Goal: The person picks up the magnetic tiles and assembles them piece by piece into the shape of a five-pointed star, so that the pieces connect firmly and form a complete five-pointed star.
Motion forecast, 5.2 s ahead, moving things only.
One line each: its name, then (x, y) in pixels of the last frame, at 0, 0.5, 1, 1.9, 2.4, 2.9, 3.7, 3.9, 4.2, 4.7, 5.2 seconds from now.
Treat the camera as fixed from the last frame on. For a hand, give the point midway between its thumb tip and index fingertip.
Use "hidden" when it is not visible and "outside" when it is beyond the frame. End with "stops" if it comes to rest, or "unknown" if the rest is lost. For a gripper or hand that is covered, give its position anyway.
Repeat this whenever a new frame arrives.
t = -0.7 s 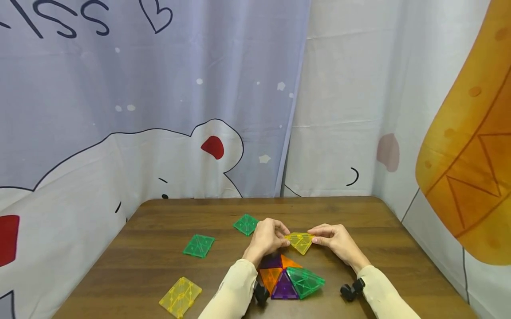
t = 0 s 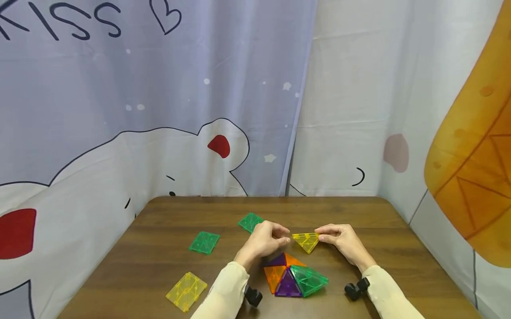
purple, orange and green magnetic tile assembly: (293, 276) (296, 277) (294, 267) (296, 265) (301, 269) stops
yellow magnetic tile piece: (307, 242) (307, 242) (308, 247) (307, 249) (310, 251) (317, 257) stops
green magnetic tile piece: (251, 222) (251, 222) (251, 222) (251, 222) (251, 222) (254, 222) (265, 222) (274, 226) (289, 231) (299, 235) (300, 233)
left hand: (286, 237) (284, 267) (281, 256) (283, 253) (283, 253) (252, 228) (259, 228) (266, 229) (277, 232) (286, 234) (287, 232)
right hand: (313, 232) (314, 233) (314, 235) (314, 238) (314, 237) (314, 237) (315, 220) (314, 223) (310, 225) (305, 231) (307, 229)

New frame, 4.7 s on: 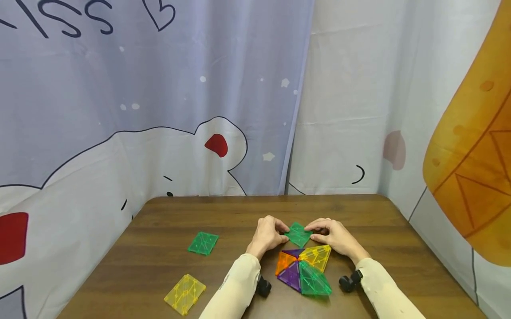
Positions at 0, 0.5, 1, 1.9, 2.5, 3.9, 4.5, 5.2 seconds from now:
purple, orange and green magnetic tile assembly: (302, 273) (302, 273) (302, 273) (302, 273) (302, 273) (311, 257) (312, 249) (311, 251)
yellow magnetic tile piece: (317, 257) (317, 257) (317, 257) (317, 257) (317, 257) (309, 233) (309, 226) (309, 226)
green magnetic tile piece: (299, 235) (300, 233) (300, 232) (300, 235) (298, 234) (286, 233) stops
left hand: (286, 234) (287, 231) (286, 228) (285, 226) (284, 226) (272, 225) stops
right hand: (304, 231) (306, 228) (307, 226) (314, 222) (335, 241) (334, 243) (335, 235) (335, 237)

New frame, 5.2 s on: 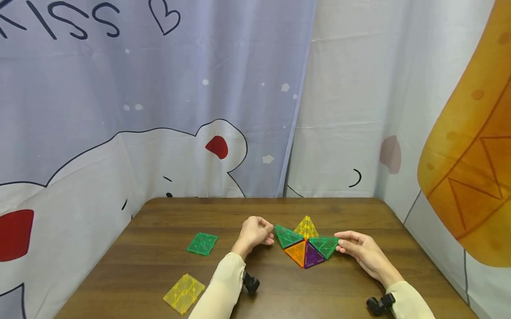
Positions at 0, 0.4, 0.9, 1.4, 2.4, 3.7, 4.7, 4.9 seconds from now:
yellow magnetic tile piece: (307, 228) (306, 228) (315, 229) (322, 232) stops
green magnetic tile piece: (287, 236) (289, 236) (291, 226) (299, 223) stops
green magnetic tile piece: (202, 244) (202, 244) (202, 244) (202, 244) (210, 240) (257, 259) stops
left hand: (272, 228) (284, 244) (284, 235) (285, 232) (210, 240) (248, 255) stops
right hand: (333, 238) (332, 237) (331, 246) (331, 250) (330, 246) (268, 252) (264, 257) (263, 257)

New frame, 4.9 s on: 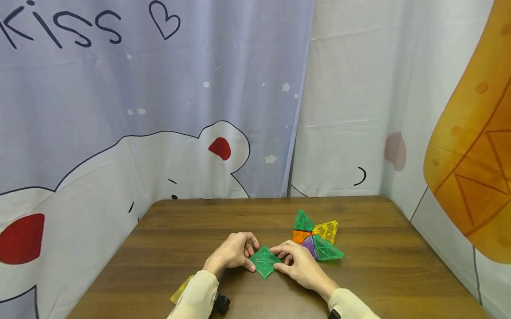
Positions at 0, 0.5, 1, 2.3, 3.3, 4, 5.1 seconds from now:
purple, orange and green magnetic tile assembly: (315, 245) (315, 245) (315, 245) (315, 245) (312, 245) (304, 248) (303, 247)
yellow magnetic tile piece: (327, 231) (327, 231) (327, 231) (327, 231) (324, 233) (317, 236) (318, 237)
green magnetic tile piece: (264, 261) (265, 261) (266, 256) (271, 241) (282, 238) (285, 238) (285, 233)
left hand: (254, 258) (253, 258) (253, 253) (258, 234) (268, 232) (271, 228) (279, 239)
right hand: (268, 257) (267, 259) (270, 250) (280, 236) (327, 222) (321, 227) (319, 231)

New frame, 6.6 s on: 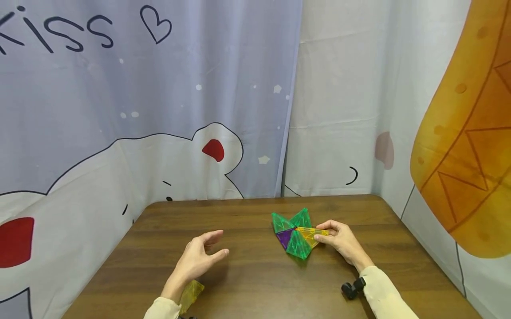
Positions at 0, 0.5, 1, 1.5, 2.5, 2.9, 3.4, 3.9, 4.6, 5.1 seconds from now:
yellow magnetic tile piece: (190, 294) (190, 294) (187, 291) (197, 281) (248, 255) (249, 254) (248, 253) (248, 255) (251, 256) (252, 250)
left hand: (225, 238) (197, 264) (193, 280) (201, 275) (247, 253) (244, 251) (240, 251) (240, 253) (241, 256) (242, 248)
right hand: (311, 232) (311, 233) (311, 232) (311, 232) (312, 230) (311, 218) (269, 226) (257, 253) (258, 252) (261, 244)

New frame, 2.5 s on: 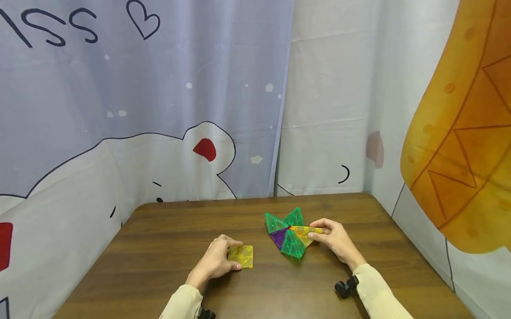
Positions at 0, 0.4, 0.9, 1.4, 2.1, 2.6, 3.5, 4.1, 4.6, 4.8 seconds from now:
yellow magnetic tile piece: (241, 257) (242, 256) (240, 255) (241, 257) (243, 258) (245, 252) (244, 243) (245, 246) (251, 244) (258, 240)
left hand: (240, 254) (236, 252) (233, 252) (233, 255) (234, 258) (235, 249) (232, 239) (233, 241) (239, 239) (246, 235)
right hand: (305, 230) (304, 217) (262, 227) (250, 254) (251, 253) (254, 245) (260, 229) (304, 217) (298, 230) (297, 232)

